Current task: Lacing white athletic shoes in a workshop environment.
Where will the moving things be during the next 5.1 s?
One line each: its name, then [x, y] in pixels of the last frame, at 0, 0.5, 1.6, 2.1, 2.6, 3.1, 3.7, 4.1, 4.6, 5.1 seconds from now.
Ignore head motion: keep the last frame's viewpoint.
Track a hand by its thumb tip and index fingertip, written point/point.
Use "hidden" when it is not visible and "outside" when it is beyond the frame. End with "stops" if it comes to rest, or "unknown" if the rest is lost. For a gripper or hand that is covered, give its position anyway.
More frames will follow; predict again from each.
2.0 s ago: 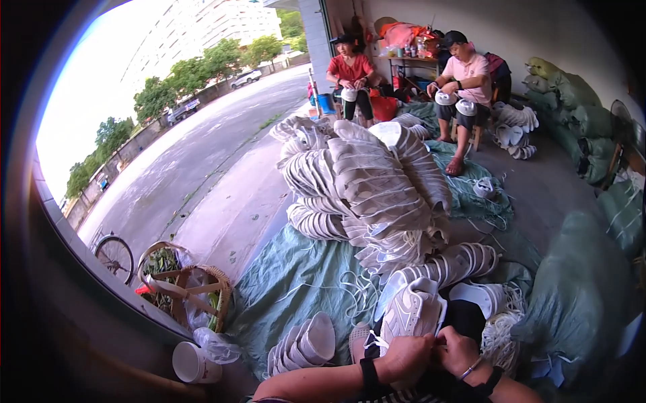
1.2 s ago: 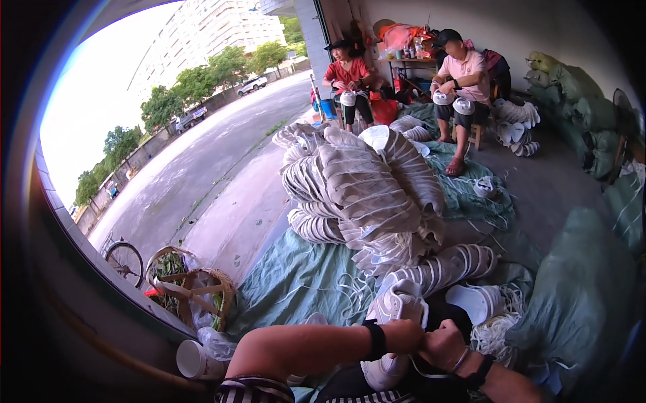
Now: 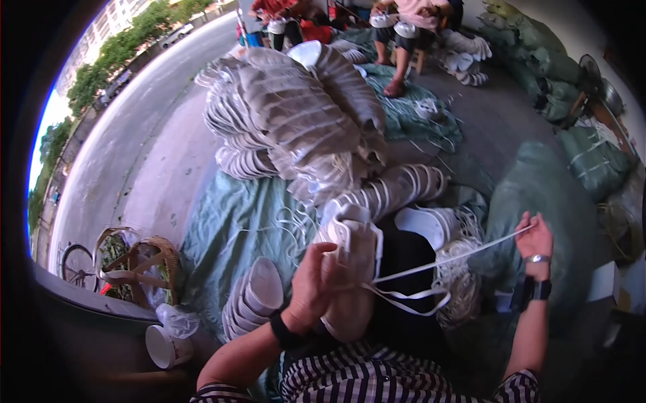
white shoelace: [414, 282] [354, 296] [370, 302] [371, 298] [371, 302] [361, 292] [360, 281] [382, 241] [378, 285] [378, 273]
left hand: [336, 264]/[332, 253] [320, 283]/[325, 287] [337, 298]/[334, 300] [343, 287]/[338, 292] [342, 291]/[340, 278] [353, 286]/[358, 271] [349, 290]/[347, 283] [350, 287]/[349, 279] [353, 302]/[353, 295] [346, 258]/[351, 265]
right hand: [526, 220]/[524, 226] [390, 276]/[383, 282] [354, 276]/[354, 291] [361, 276]/[352, 286] [358, 287]/[347, 284] [360, 280]/[358, 283] [356, 282]/[357, 275] [412, 193]/[412, 197] [374, 233]/[367, 247] [383, 208]/[369, 219]

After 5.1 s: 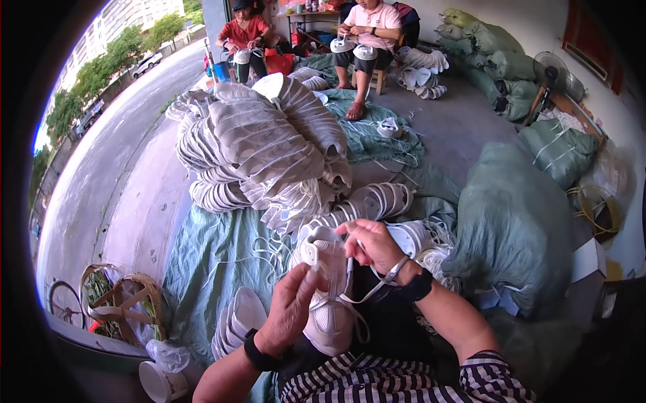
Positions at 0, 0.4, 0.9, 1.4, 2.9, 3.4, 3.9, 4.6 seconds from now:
white shoelace: [350, 285] [343, 284] [346, 280] [385, 245] [453, 269] [352, 294] [345, 294] [343, 290]
left hand: [317, 274]/[324, 281] [324, 251]/[334, 251] [336, 267]/[342, 264] [329, 312]/[327, 278] [357, 289]/[370, 288] [349, 279]/[354, 286] [313, 306]/[312, 299] [304, 299]/[307, 291]
right hand: [347, 225]/[336, 237] [345, 235]/[325, 239] [348, 229]/[326, 238] [447, 136]/[435, 139] unknown

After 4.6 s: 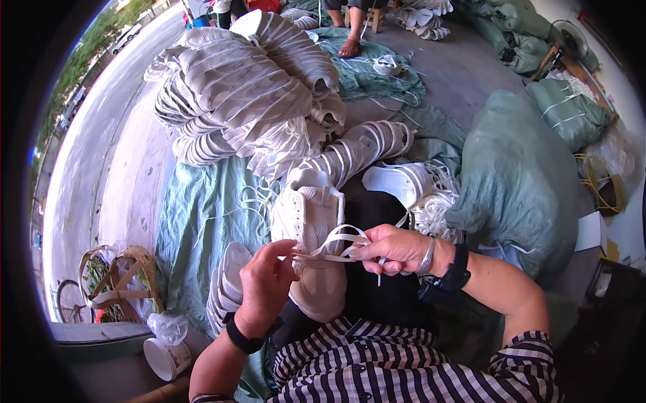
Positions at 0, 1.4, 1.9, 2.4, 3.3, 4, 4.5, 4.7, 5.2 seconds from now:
white shoelace: [336, 247] [345, 249] [332, 194] [333, 187] [317, 196] [295, 198] [302, 192] [309, 201] [304, 196]
left hand: [291, 258]/[294, 249] [327, 268]/[330, 258] [325, 274]/[319, 259] [318, 278]/[306, 249] [373, 258]/[365, 238] [357, 244]/[355, 240] [358, 244]/[355, 240] [367, 250]/[362, 246] [368, 248]/[363, 242]
right hand: [356, 255]/[356, 257] [355, 260]/[355, 262] [335, 129]/[341, 149] [333, 125]/[341, 146] [304, 142]/[302, 163] [284, 180]/[297, 179] [304, 162]/[304, 181] [315, 162]/[310, 181] [303, 171]/[308, 186]

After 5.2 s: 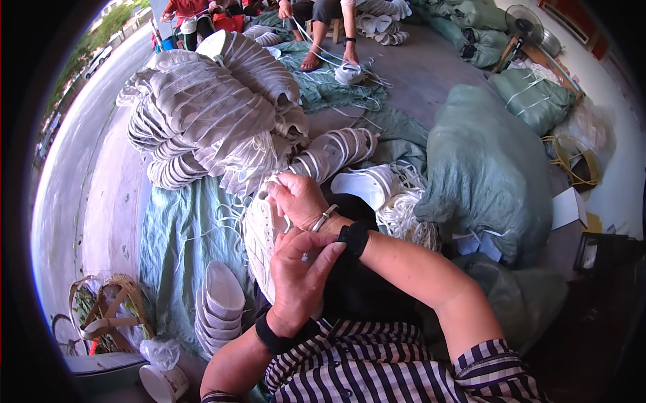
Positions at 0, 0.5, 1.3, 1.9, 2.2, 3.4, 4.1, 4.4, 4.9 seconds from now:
white shoelace: [271, 207] [298, 198] [303, 221] [282, 206] [287, 212] [276, 224] [320, 197] [328, 199] [322, 201]
left hand: [334, 247]/[328, 243] [285, 244]/[292, 234] [285, 234]/[291, 230] [354, 267]/[340, 240] [359, 257]/[355, 248] [239, 231]/[251, 226] [262, 228]/[273, 230] [277, 231]/[285, 232] [289, 243]/[295, 240]
right hand: [267, 182]/[274, 197] [311, 165]/[305, 174] [321, 191]/[322, 219] [285, 170]/[281, 189] [274, 174]/[274, 192] [268, 208]/[268, 225] [359, 147]/[347, 173] [360, 145]/[350, 164] [350, 148]/[338, 162]

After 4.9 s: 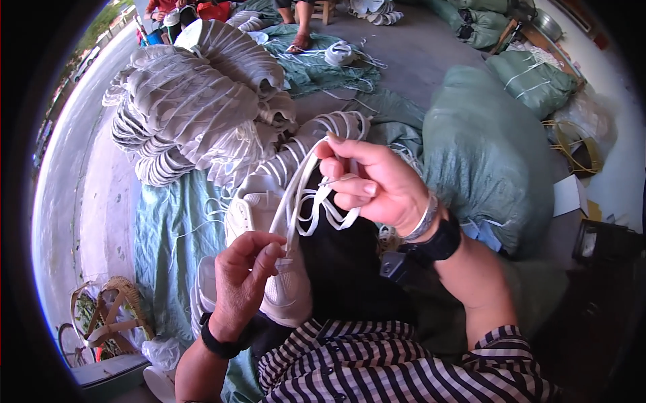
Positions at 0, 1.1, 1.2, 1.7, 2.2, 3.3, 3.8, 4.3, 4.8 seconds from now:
white shoelace: [306, 199] [268, 228] [272, 227] [280, 223] [286, 219] [292, 257] [289, 254] [282, 252] [277, 257]
left hand: [273, 245]/[280, 240] [364, 275]/[364, 255] [363, 276]/[364, 258] [363, 282]/[355, 255] [242, 231]/[246, 219] [143, 246]/[143, 234] [146, 259]/[153, 261] [254, 261]/[255, 272] [244, 249]/[254, 258]
right hand: [335, 138]/[321, 155] [265, 180]/[256, 196] [275, 175]/[265, 188] [286, 179]/[278, 196] [338, 194]/[331, 230] [469, 187]/[463, 185] [358, 180]/[350, 182] [318, 240]/[318, 236] [330, 236]/[322, 224]

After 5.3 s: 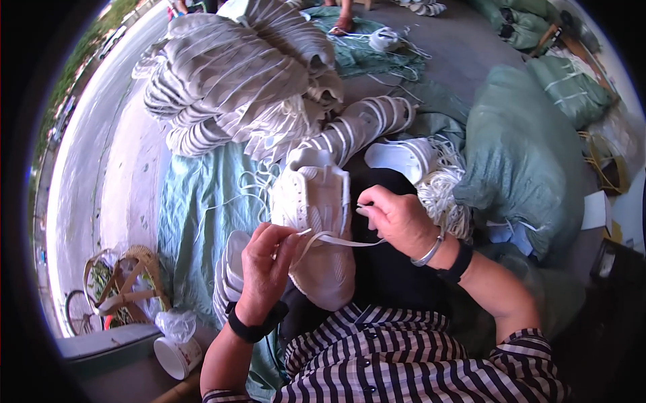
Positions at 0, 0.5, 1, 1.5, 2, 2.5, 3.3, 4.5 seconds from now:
white athletic shoe: [315, 230] [314, 226] [314, 229] [312, 226] [321, 230] [320, 227] [318, 225] [343, 222]
white shoelace: [331, 239] [327, 242] [315, 240] [319, 239] [327, 245] [343, 243] [350, 249] [349, 223]
left hand: [294, 240]/[294, 239] [299, 249]/[301, 255] [296, 244]/[301, 255] [295, 235]/[293, 246] [306, 238]/[320, 222] [308, 235]/[321, 216] [348, 227]/[337, 225] [152, 217]/[158, 213]
right hand: [366, 210]/[363, 205] [356, 242]/[361, 240] [349, 235]/[351, 235] [349, 232]/[353, 231] [354, 230]/[346, 223] [358, 234]/[349, 221] [361, 228]/[362, 223] [564, 179]/[559, 174]

